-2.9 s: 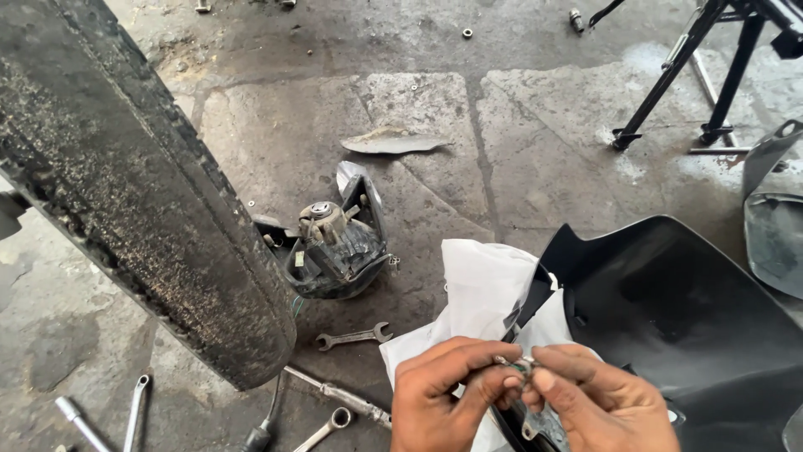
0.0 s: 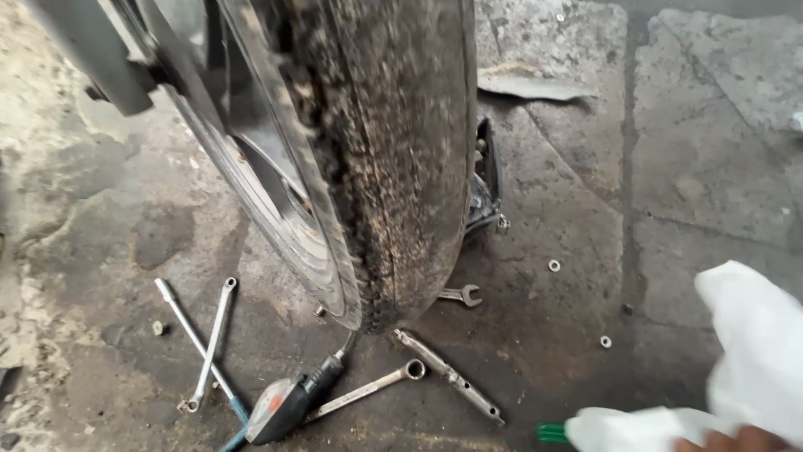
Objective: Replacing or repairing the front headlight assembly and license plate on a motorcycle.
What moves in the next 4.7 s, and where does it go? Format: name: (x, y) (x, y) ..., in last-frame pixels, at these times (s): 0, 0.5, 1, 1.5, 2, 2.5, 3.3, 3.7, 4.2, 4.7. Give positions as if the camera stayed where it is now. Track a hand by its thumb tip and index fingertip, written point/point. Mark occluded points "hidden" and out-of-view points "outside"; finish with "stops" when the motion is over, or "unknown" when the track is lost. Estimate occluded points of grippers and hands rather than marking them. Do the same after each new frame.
black turn signal with red and green wire lead: hidden hidden outside outside outside (710, 298) (730, 303) (737, 299) (747, 300) (766, 304)
small silver nut: (606, 342) (606, 342) (606, 342) (617, 317) (632, 283) (654, 232) (659, 261) (671, 279) (667, 277) (687, 276)
white wrapping sheet: (740, 364) (734, 318) (724, 204) stops

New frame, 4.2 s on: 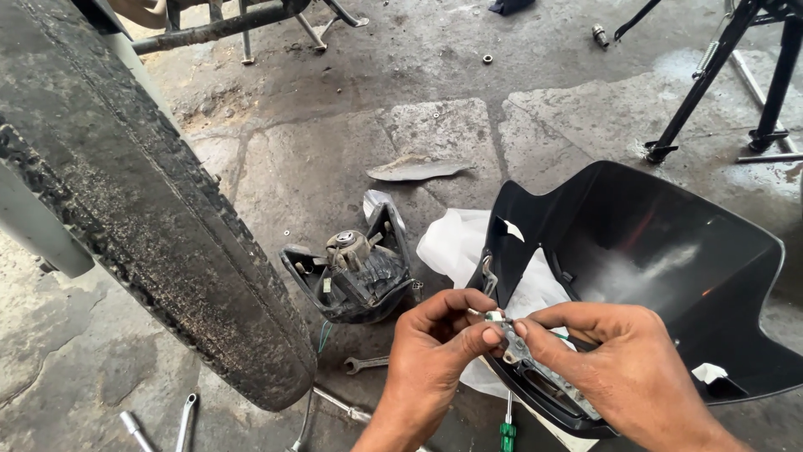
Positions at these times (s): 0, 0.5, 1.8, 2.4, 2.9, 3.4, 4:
black turn signal with red and green wire lead: (527, 326) (542, 326) (532, 318) (577, 330) (574, 313) (693, 432) (706, 434)
small silver nut: (494, 318) (513, 313) (511, 304) (605, 338) (599, 320) (575, 309) (648, 312)
left hand: (494, 327)/(493, 307) (515, 325)/(515, 304) (505, 297)/(510, 313) (600, 343)/(595, 333) (589, 317)/(593, 320) (561, 301)/(573, 301) (625, 301)/(637, 305)
right hand: (529, 338)/(523, 333) (544, 344)/(526, 329) (551, 352)/(550, 321) (606, 353)/(610, 300) outside/(677, 400) (671, 441)/(692, 415) (682, 432)/(697, 416)

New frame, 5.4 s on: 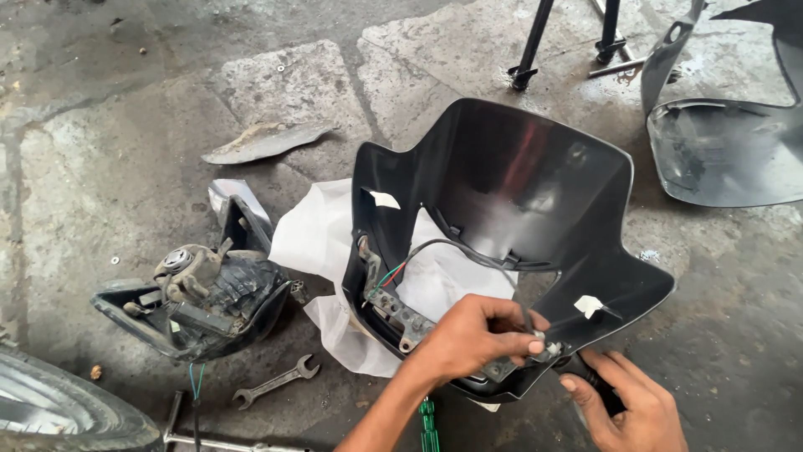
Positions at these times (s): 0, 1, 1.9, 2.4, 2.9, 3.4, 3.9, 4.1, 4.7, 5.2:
left hand: (538, 343)/(539, 339) (543, 343)/(540, 342) (546, 336)/(528, 339) (543, 342)/(551, 331) (541, 341)/(549, 312) (550, 331)/(535, 320) (547, 340)/(543, 333) (546, 342)/(540, 332) (544, 335)/(545, 298) (541, 335)/(538, 311)
right hand: (565, 379)/(583, 353) (554, 367)/(576, 341) (556, 363)/(577, 333) (557, 360)/(575, 334) (556, 359)/(573, 330) (555, 358)/(575, 337) stops

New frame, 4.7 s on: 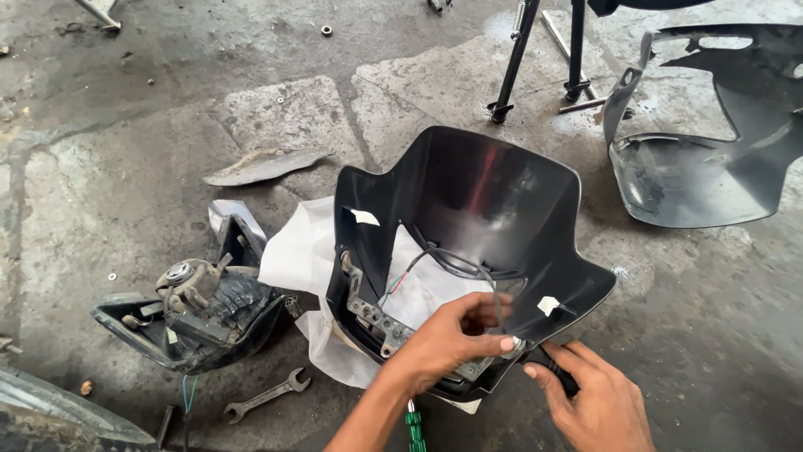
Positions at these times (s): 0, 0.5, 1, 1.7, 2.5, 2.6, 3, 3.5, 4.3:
left hand: (512, 343)/(514, 309) (510, 344)/(509, 322) (514, 340)/(500, 309) (515, 344)/(504, 329) (518, 346)/(501, 345) (513, 344)/(504, 343) (520, 340)/(490, 347) (512, 354)/(506, 343) (496, 367)/(486, 334)

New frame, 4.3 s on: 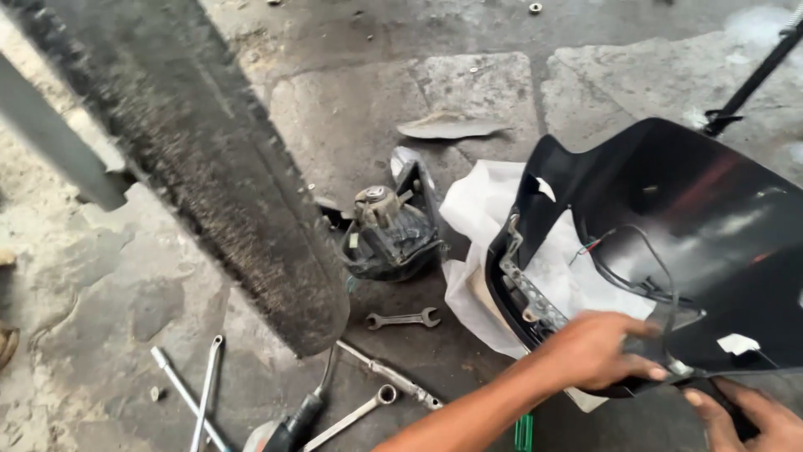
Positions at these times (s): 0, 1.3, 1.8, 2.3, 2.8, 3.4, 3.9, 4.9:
black plastic headlight cowl: (659, 251) (667, 243) (675, 240) (654, 247) (660, 253) (658, 258) (660, 248) (652, 252)
black turn signal with red and green wire lead: (715, 395) (716, 412) (720, 405) (720, 397) (717, 400) (717, 410) (709, 405) (697, 402)
small silver nut: (678, 368) hidden hidden hidden hidden (725, 389) stops
short open-end wrench: (403, 319) (761, 355) (729, 372) (709, 380) (663, 372) (591, 359) (712, 362) (641, 328)
left hand: (653, 364)/(645, 331) (757, 340)/(726, 312) (795, 309)/(746, 307) (708, 387)/(699, 364) (652, 382)/(654, 361) (598, 361)/(606, 341) (782, 320)/(745, 318) (657, 326)/(638, 321)
right hand: (686, 387)/(708, 376) (689, 407)/(712, 394) (693, 404)/(710, 387) (699, 394)/(713, 379) (691, 396)/(711, 380) (686, 398)/(711, 383) (683, 398)/(702, 384) (672, 393)/(695, 378)

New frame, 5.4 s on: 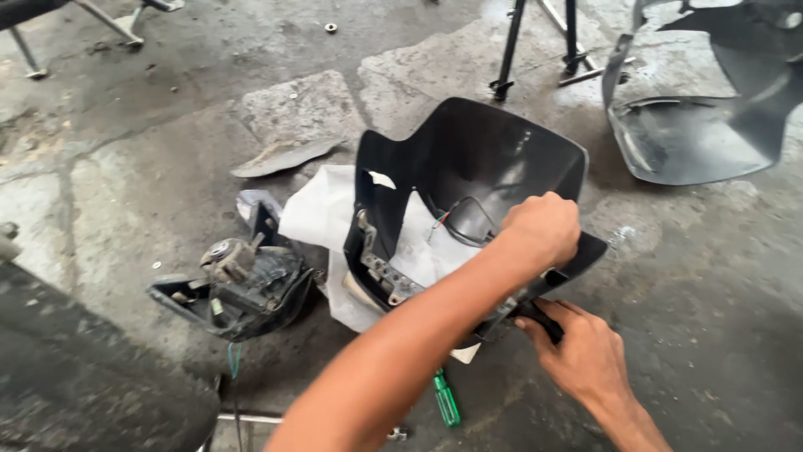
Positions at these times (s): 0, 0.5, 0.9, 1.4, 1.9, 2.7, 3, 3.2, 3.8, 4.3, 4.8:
black plastic headlight cowl: (474, 201) (481, 195) (481, 200) (478, 198) (472, 207) (475, 216) stops
black turn signal with red and green wire lead: (542, 319) (544, 321) (544, 321) (542, 321) (553, 332) (542, 328) (541, 327) (542, 327) (540, 333) (534, 334) (534, 328)
short open-end wrench: hidden hidden hidden hidden (551, 270) (446, 319) (456, 296) (458, 303) (463, 324) (468, 339) (424, 334)
left hand: (559, 237)/(558, 233) (540, 228)/(540, 219) (548, 238)/(552, 230) (541, 245)/(543, 233) (547, 294)/(534, 282) (435, 329)/(432, 318) (453, 283)/(446, 283) (534, 242)/(510, 250) (563, 258)/(560, 250) (470, 358)/(467, 343) (431, 338)/(433, 331)
right hand: (521, 320)/(538, 302) (523, 322)/(539, 303) (523, 323)/(536, 304) (523, 322)/(536, 303) (532, 324)/(539, 314) (521, 327)/(536, 307) (521, 326)/(535, 306) (521, 326)/(537, 306) (520, 331)/(535, 319) (518, 331)/(534, 315) (513, 325)/(529, 310)

